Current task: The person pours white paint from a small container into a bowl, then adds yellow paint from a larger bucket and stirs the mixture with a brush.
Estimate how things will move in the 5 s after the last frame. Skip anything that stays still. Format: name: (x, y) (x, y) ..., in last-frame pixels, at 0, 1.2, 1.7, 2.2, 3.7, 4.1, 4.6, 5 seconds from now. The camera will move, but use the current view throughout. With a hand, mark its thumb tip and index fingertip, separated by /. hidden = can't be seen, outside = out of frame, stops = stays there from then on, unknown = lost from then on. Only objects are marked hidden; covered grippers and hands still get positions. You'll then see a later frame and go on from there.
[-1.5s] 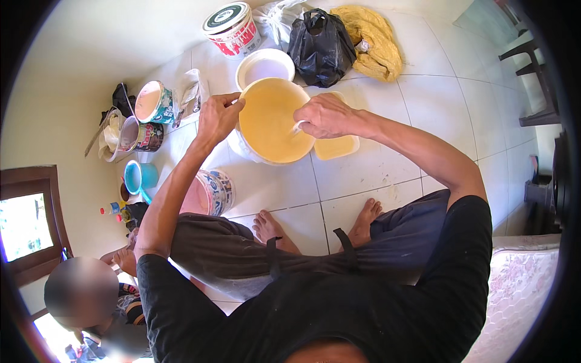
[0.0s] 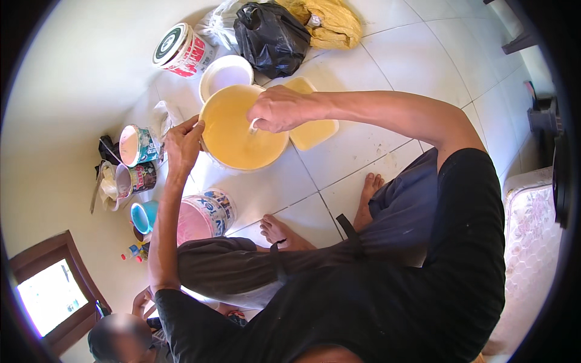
white stirring stick: (253, 125) (239, 65) (243, 55) (248, 107) (235, 113) (228, 130) (261, 147) (225, 128)
right hand: (260, 125)/(267, 120) (251, 33)/(255, 29) (260, 19)/(263, 17) (260, 105)/(256, 101) (243, 111)/(249, 109) (239, 138)/(242, 136) (268, 146)/(275, 142) (235, 127)/(238, 121)

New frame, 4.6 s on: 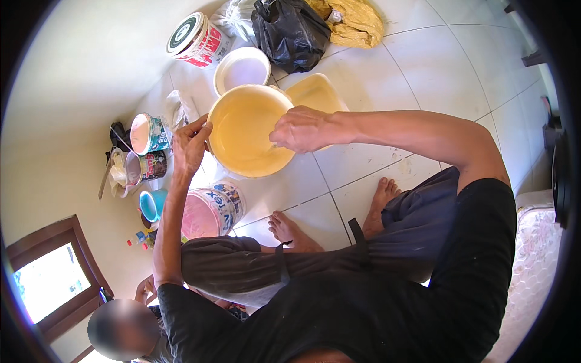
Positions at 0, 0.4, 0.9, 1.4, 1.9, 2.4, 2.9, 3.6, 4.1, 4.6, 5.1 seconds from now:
white stirring stick: (274, 144) (237, 123) (233, 102) (250, 101) (283, 123) (257, 127) (282, 127) (280, 114) (284, 115) (284, 123) (279, 130)
left hand: (209, 123)/(210, 114) (210, 120)/(210, 113) (219, 118)/(219, 112) (217, 116)/(218, 110) (214, 114)/(215, 109) (216, 111)/(217, 107) stops
right hand: (281, 144)/(288, 140) (247, 123)/(252, 117) (254, 101)/(260, 97) (265, 101)/(269, 96) (298, 124)/(304, 122) (267, 123)/(272, 123) (289, 121)/(295, 120) (289, 111)/(294, 113) (293, 111)/(293, 111) (288, 118)/(293, 119) (284, 123)/(288, 125)

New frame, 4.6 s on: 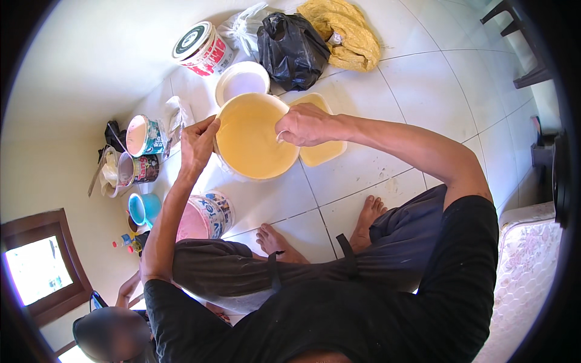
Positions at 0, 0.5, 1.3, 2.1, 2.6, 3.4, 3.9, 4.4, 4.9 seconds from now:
white stirring stick: (280, 138) (274, 144) (266, 125) (267, 124) (247, 153) (247, 169) (253, 166) (255, 166) (260, 163)
left hand: (217, 120)/(217, 117) (218, 120)/(217, 117) (221, 120)/(220, 117) (225, 119)/(223, 118) (224, 123)/(221, 128) (223, 134)/(223, 143) (227, 130)/(227, 142) (228, 127)/(226, 138) (232, 122)/(228, 133)
right hand: (284, 133)/(288, 135) (280, 138)/(283, 140) (274, 125)/(275, 124) (263, 130)/(269, 130) (242, 170)/(250, 153) (244, 186)/(250, 167) (246, 178)/(254, 164) (247, 177)/(255, 161) (249, 173)/(263, 162)

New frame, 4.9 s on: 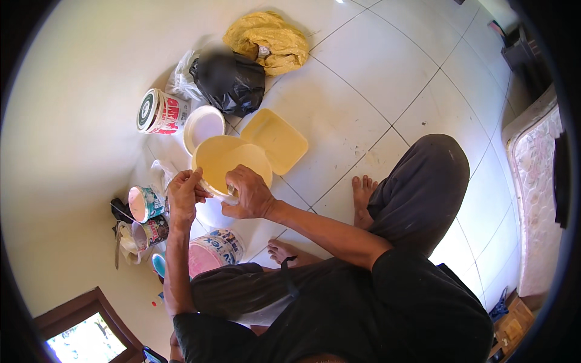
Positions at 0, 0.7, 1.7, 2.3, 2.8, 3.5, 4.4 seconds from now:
large white bucket of yellow paint: (231, 170) (233, 170) (233, 168) (234, 168) (235, 167) (235, 164) (216, 184)
white stirring stick: (232, 191) (235, 190) (236, 186) (238, 185) (240, 183) (230, 188) (203, 182)
left hand: (198, 167)/(201, 176) (200, 163)/(202, 174) (202, 160)/(203, 172) (204, 158)/(207, 168) (206, 154)/(208, 165) (201, 159)/(203, 169) (180, 180)/(185, 190)
right hand: (227, 202)/(234, 189) (227, 201)/(236, 188) (228, 199)/(233, 185) (228, 198)/(238, 186) (229, 195)/(239, 183) (226, 199)/(230, 184) (194, 187)/(201, 172)

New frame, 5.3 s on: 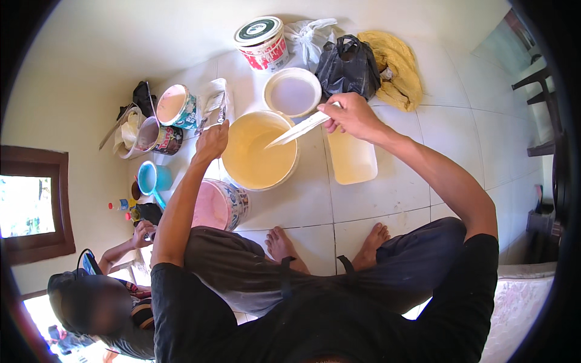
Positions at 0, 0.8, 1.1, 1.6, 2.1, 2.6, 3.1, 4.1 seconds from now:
white stirring stick: (301, 128) (378, 132) (371, 137) (373, 162) (364, 133) (369, 163) (365, 155) (368, 159)
left hand: (226, 121)/(225, 136) (227, 103)/(218, 102) (232, 105)/(224, 102) unknown
right hand: (320, 106)/(324, 116) (395, 122)/(396, 126) (388, 139)/(385, 136) (398, 162)/(394, 162) (389, 139)/(386, 139) (393, 159)/(391, 159) (387, 148)/(388, 149) (390, 156)/(389, 156)

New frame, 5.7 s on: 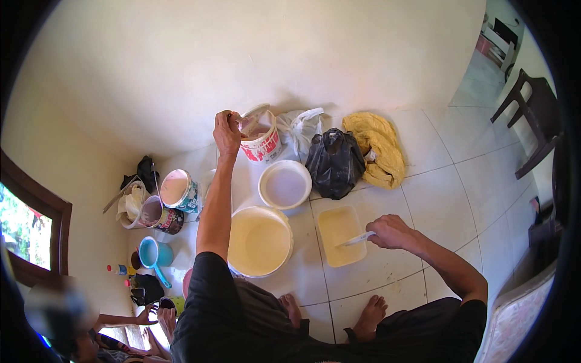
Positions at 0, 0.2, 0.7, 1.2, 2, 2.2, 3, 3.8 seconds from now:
left hand: (234, 114)/(232, 113) (233, 115)/(232, 115) (233, 112)/(231, 112) (241, 114)/(238, 113) (245, 115)/(244, 116) (242, 116)/(240, 117) (243, 116)/(235, 120) (240, 112)/(240, 119)

